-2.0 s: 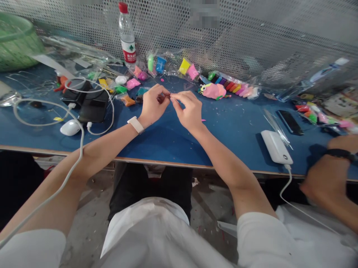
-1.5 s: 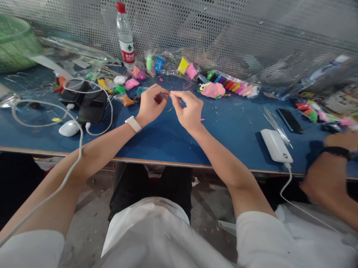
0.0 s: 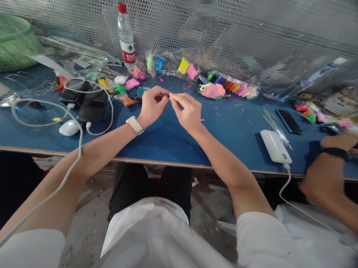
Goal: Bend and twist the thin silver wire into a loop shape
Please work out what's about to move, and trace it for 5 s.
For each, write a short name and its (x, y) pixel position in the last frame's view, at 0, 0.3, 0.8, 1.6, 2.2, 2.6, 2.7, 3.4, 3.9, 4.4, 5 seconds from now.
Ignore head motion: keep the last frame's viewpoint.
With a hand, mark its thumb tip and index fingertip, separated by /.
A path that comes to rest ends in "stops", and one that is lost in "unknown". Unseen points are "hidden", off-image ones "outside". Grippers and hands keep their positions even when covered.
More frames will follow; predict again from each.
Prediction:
thin silver wire: (169, 103) (170, 103) (171, 104) (173, 104) (174, 107) (174, 107) (174, 108) stops
left hand: (170, 95)/(169, 98) (169, 96)/(169, 98) (168, 97)/(170, 98) (171, 92)/(169, 100) (170, 96)/(172, 102) (173, 98)/(175, 104) (173, 98)/(175, 104) (171, 100)/(174, 102) (173, 99)/(173, 101) (173, 100)/(174, 104) (177, 100)/(175, 108)
right hand: (172, 99)/(166, 96) (173, 94)/(167, 95) (175, 91)/(172, 94) (179, 90)/(176, 91) (181, 89)/(178, 91) (181, 88)/(180, 93) (180, 90)/(180, 94) stops

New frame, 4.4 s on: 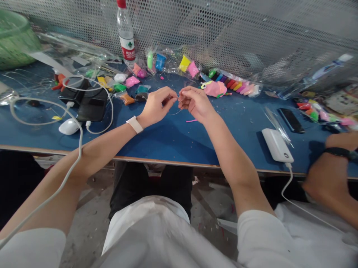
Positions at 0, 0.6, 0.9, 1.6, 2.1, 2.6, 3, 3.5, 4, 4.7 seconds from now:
left hand: (174, 98)/(175, 102) (178, 98)/(175, 107) (176, 99)/(176, 106) (171, 104)/(174, 110) (169, 104)/(167, 108) (170, 104)/(173, 108) (170, 102)/(175, 106) (171, 103)/(173, 107) stops
right hand: (179, 88)/(181, 94) (182, 90)/(180, 92) (182, 86)/(180, 92) (179, 97)/(174, 98) (179, 91)/(176, 93) (180, 92)/(176, 93) (180, 95)/(174, 95) (181, 94)/(176, 95) (180, 93)/(177, 93) (181, 88)/(178, 92)

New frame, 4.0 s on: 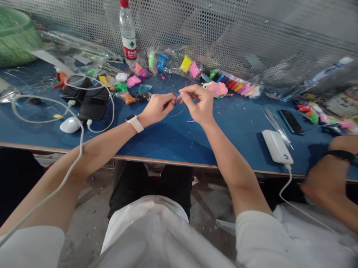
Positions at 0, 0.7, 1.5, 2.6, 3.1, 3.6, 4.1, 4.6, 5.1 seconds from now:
thin silver wire: (177, 109) (178, 107) (178, 106) (178, 109) (177, 106) (177, 102) (175, 100) (175, 97) (179, 96)
left hand: (171, 103)/(173, 108) (171, 104)/(173, 108) (172, 98)/(175, 102) (178, 105)/(177, 108) (174, 102)/(175, 107) (171, 99)/(174, 101) (170, 95)/(171, 98) (170, 90)/(173, 95) (177, 95)/(179, 103)
right hand: (182, 93)/(178, 93) (182, 88)/(179, 92) (183, 85)/(181, 89) (177, 102)/(179, 105) (180, 103)/(182, 105) (181, 100)/(185, 105) (180, 100)/(182, 105) (181, 96)/(179, 99) (183, 92)/(179, 93)

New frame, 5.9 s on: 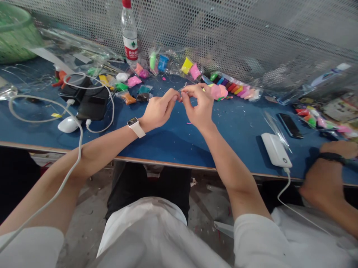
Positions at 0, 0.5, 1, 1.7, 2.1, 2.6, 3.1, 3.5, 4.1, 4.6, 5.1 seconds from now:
thin silver wire: (180, 92) (179, 90) (174, 84) (180, 90) (181, 90) (181, 93) (180, 94) (180, 95) (179, 96) (180, 95) (178, 98)
left hand: (175, 97)/(179, 100) (176, 104)/(181, 105) (177, 100)/(179, 98) (176, 93)/(178, 96) (175, 91)/(177, 96) (175, 93)/(177, 98) (173, 93)/(177, 97) (175, 92)/(175, 98) (176, 94)/(175, 95) (175, 91)/(174, 92) (178, 93)/(176, 94)
right hand: (183, 93)/(179, 93) (185, 96)/(182, 93) (188, 91)/(185, 89) (185, 90)/(182, 91) (185, 91)/(184, 93) (181, 93)/(184, 96) (185, 89)/(183, 96) (191, 81)/(183, 97) (188, 79)/(186, 95) (185, 87)/(186, 92) (184, 93)/(183, 95)

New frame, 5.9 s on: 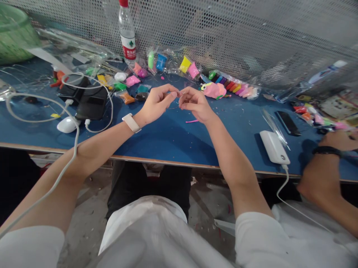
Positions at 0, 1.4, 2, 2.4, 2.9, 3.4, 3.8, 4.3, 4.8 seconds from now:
thin silver wire: (178, 97) (174, 98) (170, 93) (170, 94) (169, 93) (171, 92) (173, 98) (174, 101) (172, 95)
left hand: (179, 90)/(179, 98) (172, 100)/(172, 104) (166, 90)/(164, 92) (166, 84)/(166, 90) (170, 74)/(167, 87) (165, 73)/(166, 92) (173, 84)/(171, 99) (173, 89)/(169, 105) (171, 85)/(158, 102)
right hand: (179, 107)/(180, 97) (175, 95)/(174, 97) (176, 99)/(175, 97) (174, 98)/(172, 100) (174, 97)/(173, 98) (170, 102)/(170, 103) (169, 107)/(168, 104) (167, 110)/(176, 110) (180, 98)/(179, 97)

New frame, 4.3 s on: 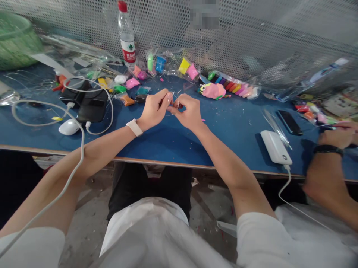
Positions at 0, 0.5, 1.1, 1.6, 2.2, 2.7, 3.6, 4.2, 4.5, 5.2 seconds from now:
thin silver wire: (173, 102) (171, 97) (176, 96) (177, 98) (179, 106) (182, 110) (179, 111) (178, 108) (178, 106) (176, 93)
left hand: (172, 91)/(168, 107) (170, 87)/(157, 104) (176, 102)/(164, 109) (173, 95)/(174, 102) (180, 102)/(178, 112) (183, 117)/(179, 124) (183, 101)/(176, 113) (181, 97)/(175, 109) (181, 96)/(176, 109) (172, 96)/(175, 99)
right hand: (166, 111)/(175, 112) (179, 99)/(177, 98) (187, 82)/(181, 92) (190, 83)/(183, 92) (182, 98)/(185, 98) (178, 108)/(188, 106) (180, 93)/(185, 103) (178, 92)/(182, 97) (179, 92)/(181, 97) (176, 91)/(176, 101)

